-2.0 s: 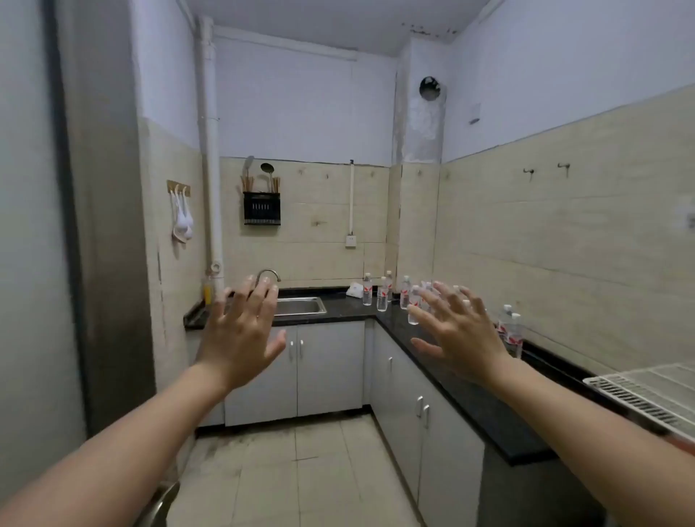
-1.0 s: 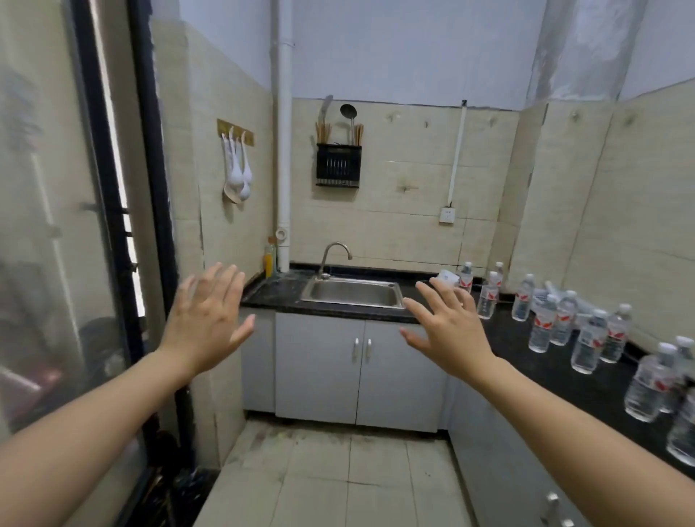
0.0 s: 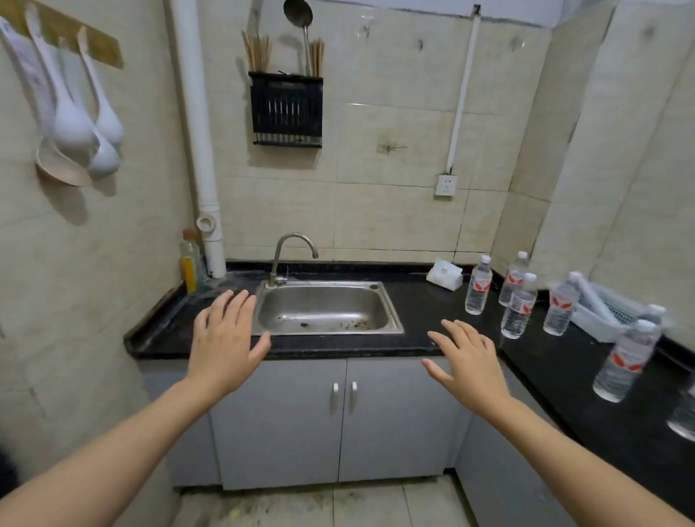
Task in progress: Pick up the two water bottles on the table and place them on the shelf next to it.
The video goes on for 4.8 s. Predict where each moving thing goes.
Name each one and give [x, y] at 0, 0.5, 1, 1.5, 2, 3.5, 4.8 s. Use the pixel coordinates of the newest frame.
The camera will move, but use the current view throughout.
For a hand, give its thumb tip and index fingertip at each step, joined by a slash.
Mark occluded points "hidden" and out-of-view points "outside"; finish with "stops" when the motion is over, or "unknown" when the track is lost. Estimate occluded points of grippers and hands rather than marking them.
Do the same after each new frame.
clear water bottle with white cap and red label: [479, 286] [479, 286] [479, 286] [479, 286] [479, 283] [481, 311] outside
clear water bottle with white cap and red label: [519, 306] [519, 306] [519, 306] [519, 306] [521, 306] [534, 339] hidden
left hand: [264, 337]/[243, 320] [339, 281]/[332, 267] [453, 296]/[449, 282] [460, 312]/[452, 303] [483, 294]/[462, 278] [489, 323]/[484, 311] outside
right hand: [426, 365]/[436, 348] [449, 345]/[457, 321] [533, 336]/[545, 325] [498, 321]/[511, 315] [507, 305]/[528, 306] [517, 335]/[543, 335] unknown

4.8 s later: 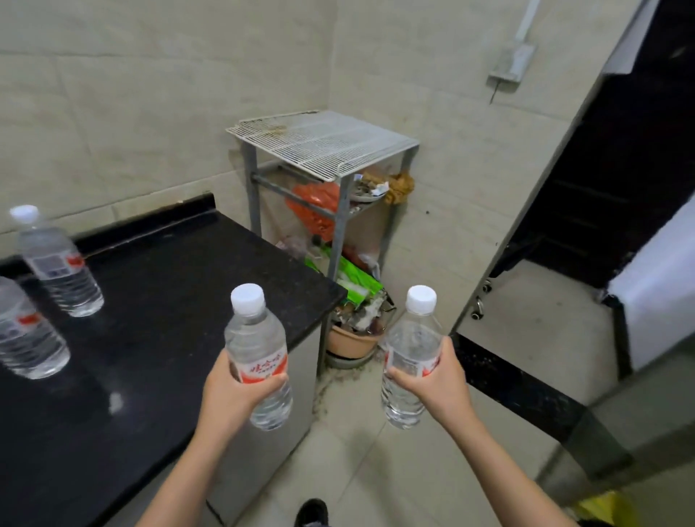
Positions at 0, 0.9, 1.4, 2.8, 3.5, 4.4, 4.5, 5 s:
clear water bottle with white cap and red label: [258, 359] [410, 212] [420, 83] [317, 68] [328, 71] [328, 72] [328, 72] hidden
clear water bottle with white cap and red label: [412, 356] [464, 225] [469, 123] [336, 79] [335, 80] [346, 71] [346, 71] hidden
left hand: [293, 380]/[264, 347] [422, 227]/[404, 217] [429, 110]/[403, 101] [328, 82]/[299, 83] [329, 88]/[315, 79] [270, 97]/[249, 92] [262, 103]/[240, 99] [353, 184]/[342, 185]
right hand: [384, 370]/[413, 337] [446, 235]/[465, 217] [447, 141]/[467, 120] [329, 94]/[337, 84] [326, 97]/[338, 90] [296, 96]/[298, 71] [287, 105]/[287, 73] [339, 150]/[315, 120]

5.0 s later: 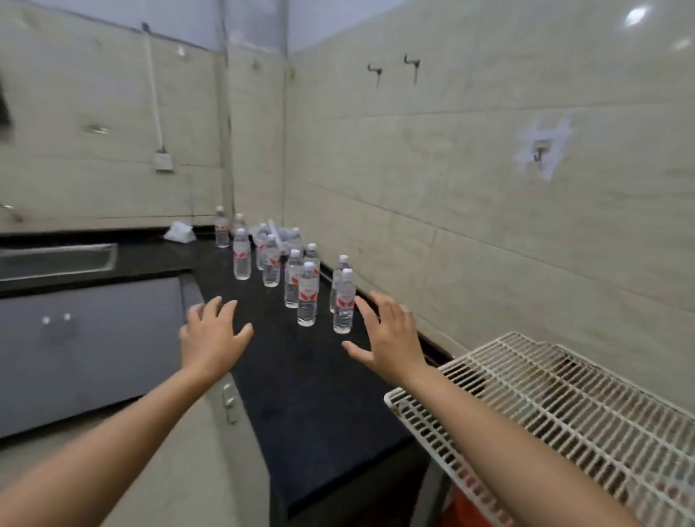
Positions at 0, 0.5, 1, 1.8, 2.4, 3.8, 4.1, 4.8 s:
left hand: [248, 318]/[230, 294] outside outside outside [29, 222]/[25, 212] [209, 226]/[206, 222] [220, 224]/[218, 218] [227, 224]/[224, 216]
right hand: [345, 339]/[361, 297] [150, 351]/[181, 302] outside [47, 256]/[78, 269] [117, 229]/[135, 218] [222, 231]/[236, 227] [230, 234]/[247, 228] [232, 231]/[243, 220]

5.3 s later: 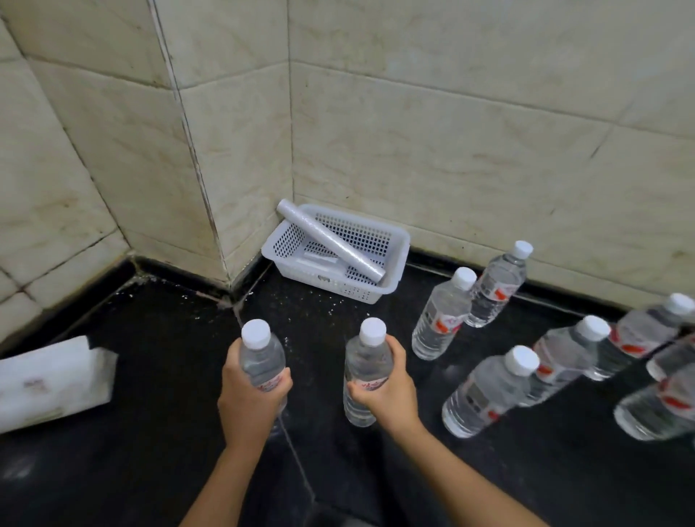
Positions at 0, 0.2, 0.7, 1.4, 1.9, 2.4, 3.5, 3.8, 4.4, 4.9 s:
clear water bottle with white cap and red label: [263, 369] [301, 421] outside outside outside hidden hidden hidden outside outside
clear water bottle with white cap and red label: [367, 372] [429, 453] outside outside hidden hidden hidden outside outside outside
left hand: [292, 374]/[245, 337] [337, 430]/[283, 385] outside outside outside unknown
right hand: [346, 387]/[374, 338] [406, 473]/[438, 411] outside outside unknown

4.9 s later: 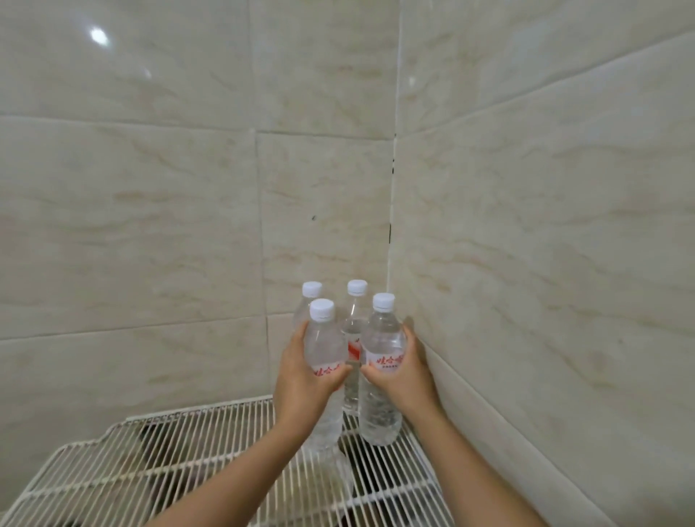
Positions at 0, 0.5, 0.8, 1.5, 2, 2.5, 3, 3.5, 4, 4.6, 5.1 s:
left hand: [357, 365]/[317, 314] [350, 375]/[308, 319] [347, 378]/[307, 319] [145, 447]/[108, 391] outside unknown
right hand: [355, 369]/[394, 320] [347, 373]/[383, 327] [349, 373]/[384, 325] [213, 456]/[235, 385] outside unknown

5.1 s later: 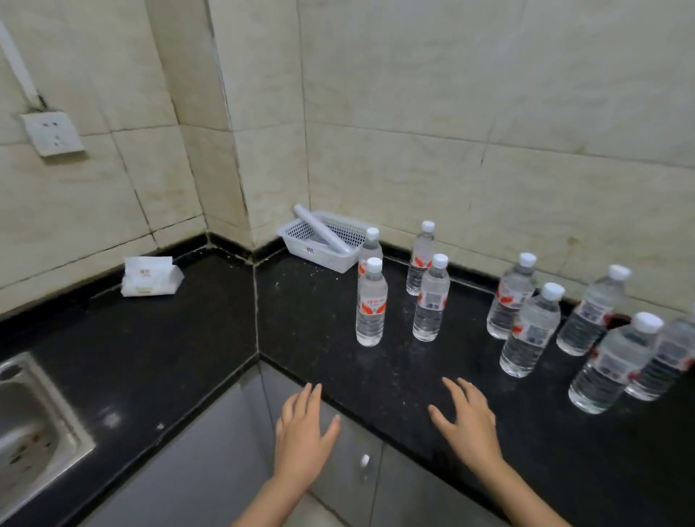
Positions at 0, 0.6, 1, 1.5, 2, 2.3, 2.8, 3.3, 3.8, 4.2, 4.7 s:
clear water bottle with white cap and red label: [370, 259] [370, 259] [370, 259] [371, 267] [357, 280] [342, 280] [360, 327] outside outside hidden hidden
clear water bottle with white cap and red label: [371, 303] [371, 303] [373, 302] [369, 294] [372, 297] [368, 301] [434, 412] outside hidden hidden hidden
left hand: [336, 407]/[315, 373] [341, 354]/[323, 342] [334, 298]/[321, 288] [376, 275]/[369, 253] [357, 291]/[362, 269] [341, 290]/[350, 277] [364, 343]/[372, 321] outside outside unknown
right hand: [430, 403]/[444, 374] [394, 353]/[408, 333] [357, 313]/[392, 289] [351, 296]/[377, 286] [354, 299]/[382, 290] [350, 301]/[379, 291] [412, 400]/[450, 394] outside unknown

